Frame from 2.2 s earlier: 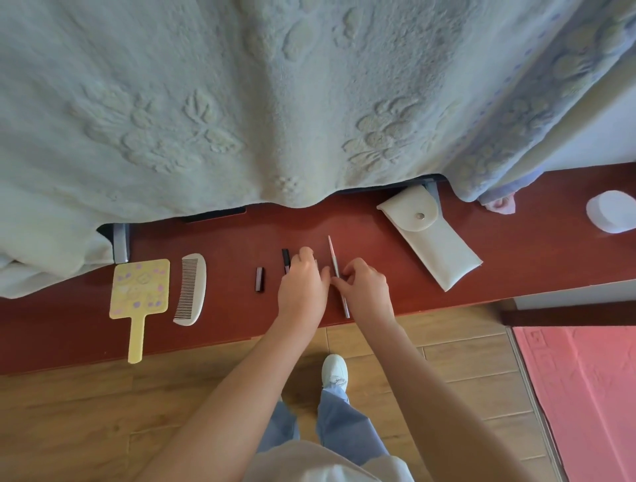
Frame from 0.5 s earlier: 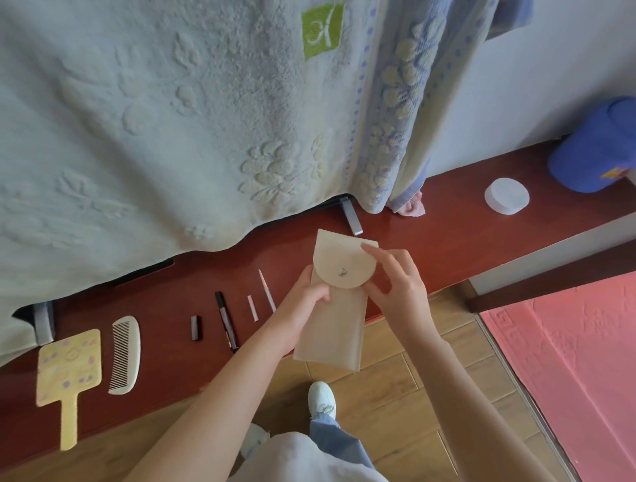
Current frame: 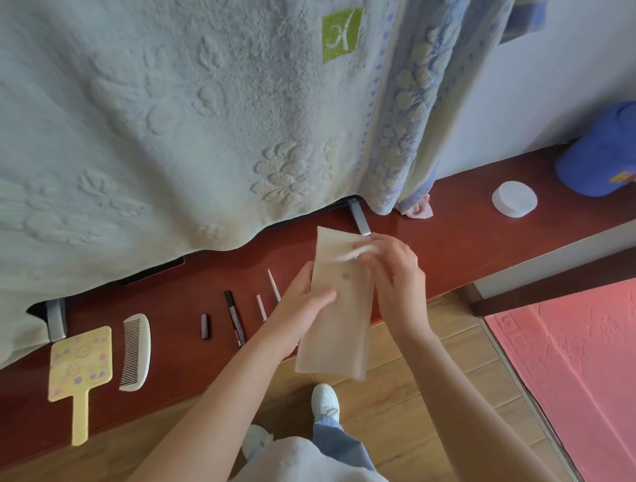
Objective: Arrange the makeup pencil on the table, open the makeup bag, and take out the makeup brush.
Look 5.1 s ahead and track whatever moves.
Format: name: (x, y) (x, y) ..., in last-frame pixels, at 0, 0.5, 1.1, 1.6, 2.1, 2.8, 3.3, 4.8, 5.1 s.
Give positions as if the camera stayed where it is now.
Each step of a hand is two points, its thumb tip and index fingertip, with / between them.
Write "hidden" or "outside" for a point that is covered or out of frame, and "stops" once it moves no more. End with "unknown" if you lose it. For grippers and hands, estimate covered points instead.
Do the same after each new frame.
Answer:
cream makeup brush pouch: (338, 303) (345, 319) (347, 315) (333, 332) (327, 334) (315, 333) (287, 336) (272, 340) (265, 340)
bunch of plastic-sleeved makeup brushes: hidden (358, 277) (349, 272) (344, 277) (345, 282) (345, 271) (352, 253) (319, 264) (319, 264)
single plastic-sleeved makeup brush: hidden hidden hidden hidden hidden hidden hidden (316, 269) (350, 277)
left hand: (339, 293)/(344, 273) (347, 296)/(324, 245) (354, 297)/(337, 249) (339, 298)/(337, 265) (342, 297)/(335, 274) (345, 297)/(335, 269) (301, 298)/(291, 277) (286, 306)/(273, 284) (272, 312)/(265, 285)
right hand: (367, 252)/(359, 254) (385, 224)/(397, 217) (338, 286)/(362, 257) (335, 283)/(349, 270) (338, 264)/(345, 255) (334, 276)/(339, 277) (369, 220)/(365, 221) (327, 249)/(317, 252) (346, 250)/(341, 252)

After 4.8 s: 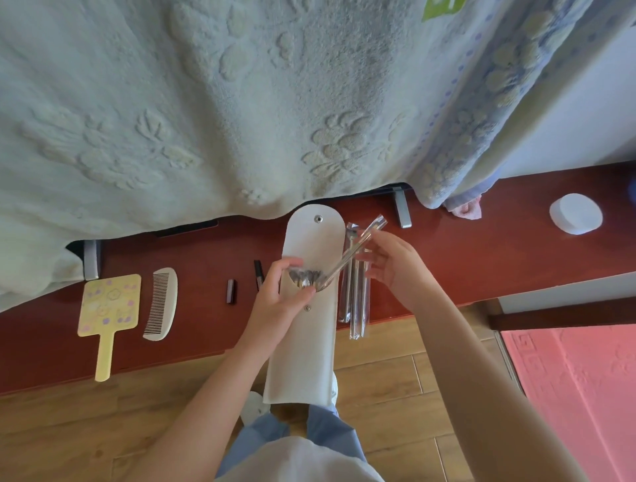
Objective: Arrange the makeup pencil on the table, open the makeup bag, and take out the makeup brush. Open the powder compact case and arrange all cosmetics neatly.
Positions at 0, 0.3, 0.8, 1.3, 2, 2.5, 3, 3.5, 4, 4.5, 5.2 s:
cream makeup brush pouch: (305, 318) (298, 317) (344, 313) (353, 327) (365, 315) (387, 319) (423, 268) (426, 259) stops
single plastic-sleeved makeup brush: (350, 253) (382, 268) stops
left hand: (319, 286)/(309, 262) (304, 290)/(300, 261) (354, 294)/(344, 258) (361, 272)/(369, 263) (356, 264)/(369, 260) (369, 265)/(386, 265) (417, 251)/(406, 229) (434, 258)/(422, 219) (605, 325)/(589, 253) outside outside/(610, 230)
right hand: (368, 235)/(357, 236) (385, 239)/(379, 240) (375, 232)/(375, 229) (377, 263)/(366, 253) (383, 269)/(375, 276) (403, 286)/(382, 284) (439, 254)/(442, 232) (468, 259)/(488, 244) (617, 346)/outside outside outside

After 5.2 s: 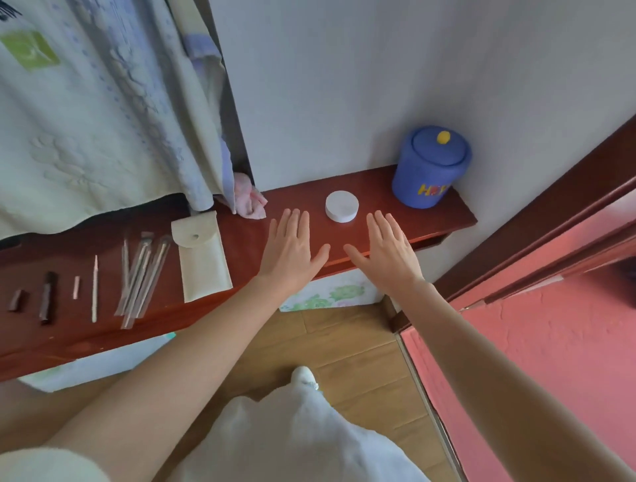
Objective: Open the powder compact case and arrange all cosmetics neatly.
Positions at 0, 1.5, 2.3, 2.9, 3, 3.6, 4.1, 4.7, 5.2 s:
round white powder compact: (342, 206) (344, 197) (355, 179) (356, 174) (357, 174) (352, 177) (353, 178) (355, 166) (354, 166)
left hand: (325, 241)/(302, 208) (359, 217)/(327, 192) (359, 186)/(351, 178) (350, 178)/(345, 167) (346, 171)/(350, 175) (362, 180)/(350, 184) (362, 182)/(349, 185) (357, 176)/(348, 181) (359, 176)/(347, 179)
right hand: (347, 244)/(373, 211) (340, 202)/(342, 179) (352, 188)/(339, 161) (346, 184)/(340, 165) (350, 188)/(339, 166) (350, 198)/(336, 177) (350, 203)/(332, 181) (346, 186)/(331, 164) (347, 196)/(333, 171)

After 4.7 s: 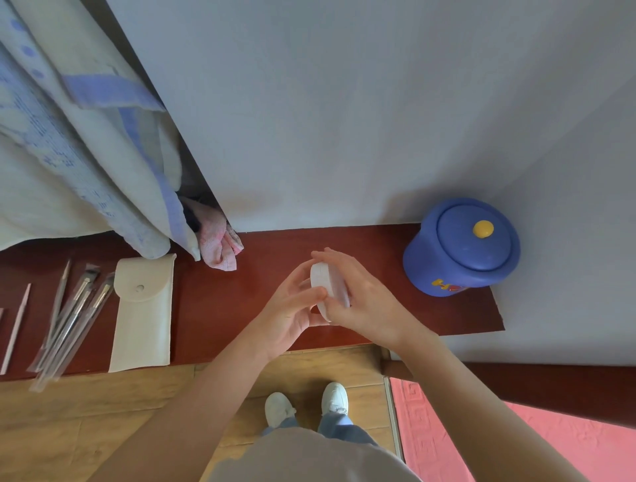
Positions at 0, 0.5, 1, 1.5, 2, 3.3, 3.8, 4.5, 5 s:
round white powder compact: (329, 289) (328, 288) (320, 289) (323, 280) (319, 290) (262, 297) stops
left hand: (335, 291)/(336, 265) (337, 296)/(335, 263) (311, 306)/(324, 264) (317, 320)/(315, 266) (331, 319)/(309, 278) (199, 305)/(195, 287) (114, 366)/(71, 340) outside outside
right hand: (318, 299)/(310, 254) (322, 303)/(312, 259) (346, 285)/(333, 240) (355, 243)/(343, 238) (334, 256)/(324, 257) (283, 265)/(284, 248) (122, 358)/(141, 285) outside outside

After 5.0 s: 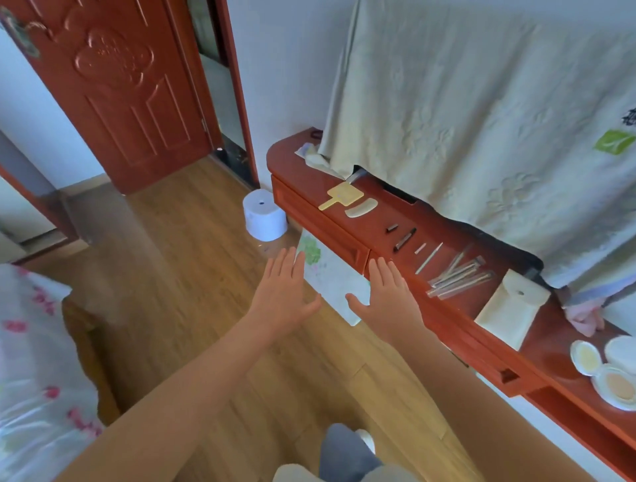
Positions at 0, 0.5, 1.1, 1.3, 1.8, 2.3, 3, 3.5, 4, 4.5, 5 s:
thin pink makeup pencil: (429, 258) (429, 258) (429, 258) (429, 258) (429, 258) (429, 258) (429, 258) (431, 256) (402, 234) (391, 228) (399, 231)
small pink pencil cap: (420, 248) (420, 248) (420, 248) (420, 248) (420, 248) (420, 248) (420, 250) (419, 251) (398, 238) (388, 230) (393, 233)
black makeup pencil: (404, 240) (404, 240) (404, 240) (404, 240) (404, 240) (392, 230) stops
short dark pencil cap: (392, 228) (392, 228) (392, 228) (392, 228) (391, 229) (384, 223) (380, 220) stops
single plastic-sleeved makeup brush: (465, 286) (465, 286) (465, 286) (465, 286) (465, 286) (465, 286) (465, 286) (465, 286) (465, 286) (465, 286) (475, 274)
left hand: (322, 288)/(300, 246) (322, 236)/(315, 199) (358, 224)/(367, 195) (366, 223)/(378, 197) (386, 230)/(402, 221) (378, 227)/(391, 218) (389, 220)/(398, 213) (415, 251)/(422, 243) (389, 240)/(396, 230) (380, 232)/(389, 222) (426, 252)/(434, 250)
right hand: (348, 290)/(374, 256) (348, 242)/(378, 222) (369, 228)/(406, 222) (372, 228)/(408, 225) (397, 236)/(413, 235) (385, 230)/(397, 225) (407, 232)/(418, 232) (427, 262)/(433, 262) (395, 240)/(400, 238) (383, 231)/(390, 231) (445, 265)/(454, 267)

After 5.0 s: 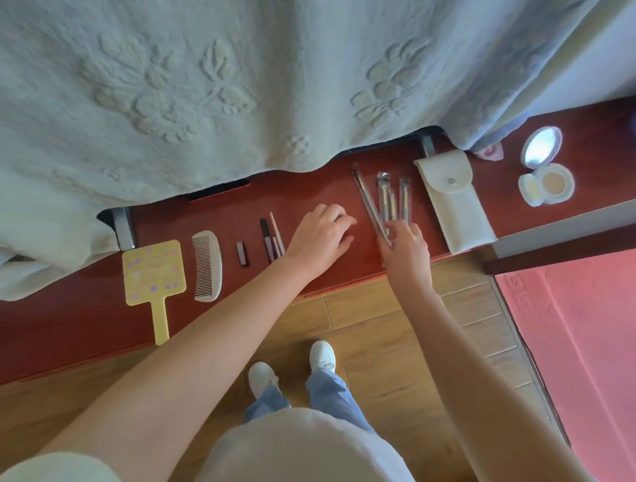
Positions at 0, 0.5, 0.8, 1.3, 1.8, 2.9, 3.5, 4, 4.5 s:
cream makeup brush pouch: (455, 201) (455, 201) (455, 201) (455, 201) (455, 201) (426, 211) (373, 220) (387, 212) (399, 225)
bunch of plastic-sleeved makeup brushes: (384, 208) (380, 221) (339, 219) (315, 227) (313, 226) (315, 232) stops
single plastic-sleeved makeup brush: (405, 206) (395, 218) (352, 218) (325, 220) (325, 221) (330, 227) stops
left hand: (346, 238)/(349, 224) (372, 248)/(370, 222) (347, 261)/(345, 234) (355, 295)/(329, 230) (346, 290)/(326, 242) (422, 263)/(422, 230) (372, 279)/(364, 241) (414, 250)/(402, 220) (517, 231)/(488, 184)
right hand: (384, 236)/(387, 223) (406, 232)/(402, 216) (361, 233)/(357, 221) (336, 241)/(332, 220) (339, 245)/(332, 225) (442, 237)/(450, 213) (389, 244)/(395, 217) (421, 242)/(434, 215) (518, 230)/(552, 191)

